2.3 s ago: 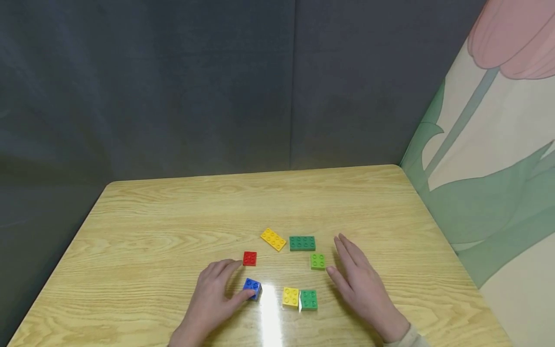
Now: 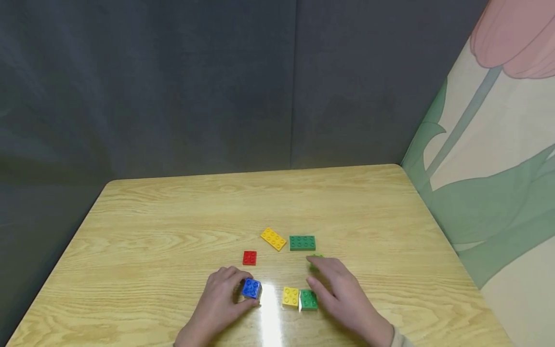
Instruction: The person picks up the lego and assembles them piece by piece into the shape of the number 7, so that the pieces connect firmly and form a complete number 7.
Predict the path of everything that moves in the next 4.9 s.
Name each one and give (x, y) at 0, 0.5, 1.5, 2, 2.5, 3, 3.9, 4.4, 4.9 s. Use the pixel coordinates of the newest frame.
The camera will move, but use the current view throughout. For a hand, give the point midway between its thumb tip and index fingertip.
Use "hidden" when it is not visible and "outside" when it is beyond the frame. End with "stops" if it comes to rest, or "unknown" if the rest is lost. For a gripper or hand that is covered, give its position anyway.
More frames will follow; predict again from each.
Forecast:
yellow square lego brick: (290, 297) (290, 297) (290, 297) (291, 298) (291, 297) (289, 296) (287, 291) (283, 288) (281, 287)
right hand: (314, 269) (309, 271) (291, 295) (291, 299) (292, 299) (291, 295) (288, 291) (284, 289) (283, 289)

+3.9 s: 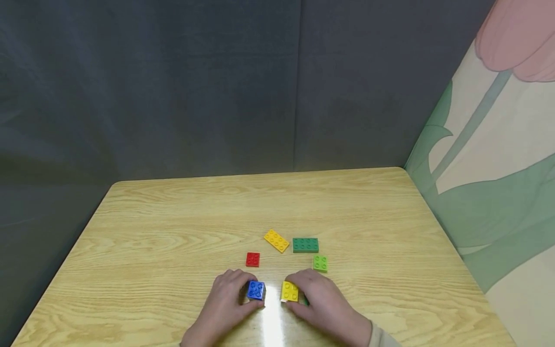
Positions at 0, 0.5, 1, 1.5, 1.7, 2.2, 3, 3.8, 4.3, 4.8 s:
yellow square lego brick: (290, 292) (286, 290) (284, 289) (279, 288) (277, 287) (272, 286) (265, 286) (260, 285) stops
right hand: (291, 293) (287, 290) (286, 290) (280, 288) (278, 288) (273, 287) (267, 287) (261, 288) stops

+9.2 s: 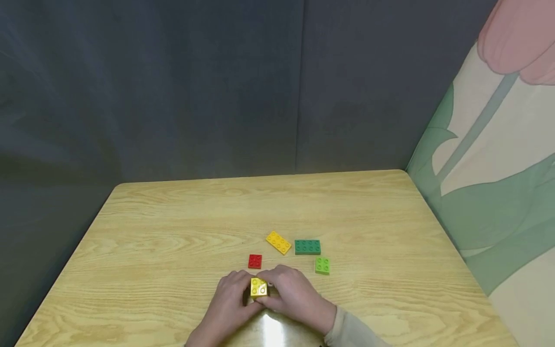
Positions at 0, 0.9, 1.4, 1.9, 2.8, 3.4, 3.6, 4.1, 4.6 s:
right hand: (261, 292) (260, 292) (261, 294) (267, 290) (292, 291) (304, 296) (307, 299) (313, 301) (317, 303)

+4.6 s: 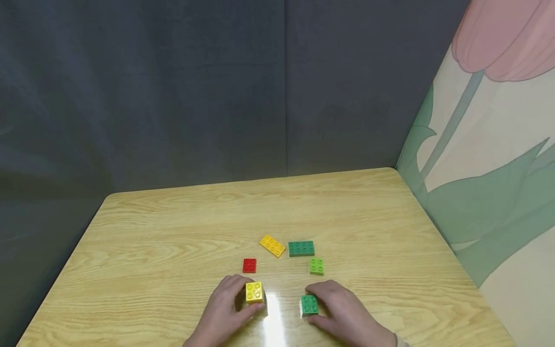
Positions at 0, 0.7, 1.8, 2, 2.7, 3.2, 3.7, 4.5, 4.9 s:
green square lego brick: (310, 306) (309, 306) (303, 297) (302, 295) (293, 291) (291, 288) (287, 285) (280, 283) (277, 284)
right hand: (312, 304) (313, 307) (307, 298) (305, 296) (297, 293) (295, 289) (291, 287) (282, 285) (280, 286)

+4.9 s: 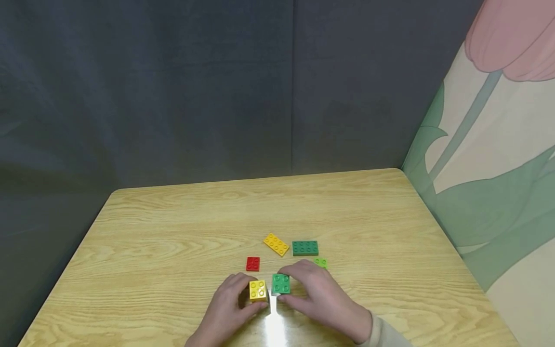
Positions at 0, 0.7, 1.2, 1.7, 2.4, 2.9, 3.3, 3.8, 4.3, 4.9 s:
green square lego brick: (281, 284) (278, 283) (274, 284) (271, 285) (267, 283) (263, 283) (261, 283) stops
right hand: (284, 286) (281, 285) (277, 287) (274, 287) (269, 286) (266, 285) (264, 285) stops

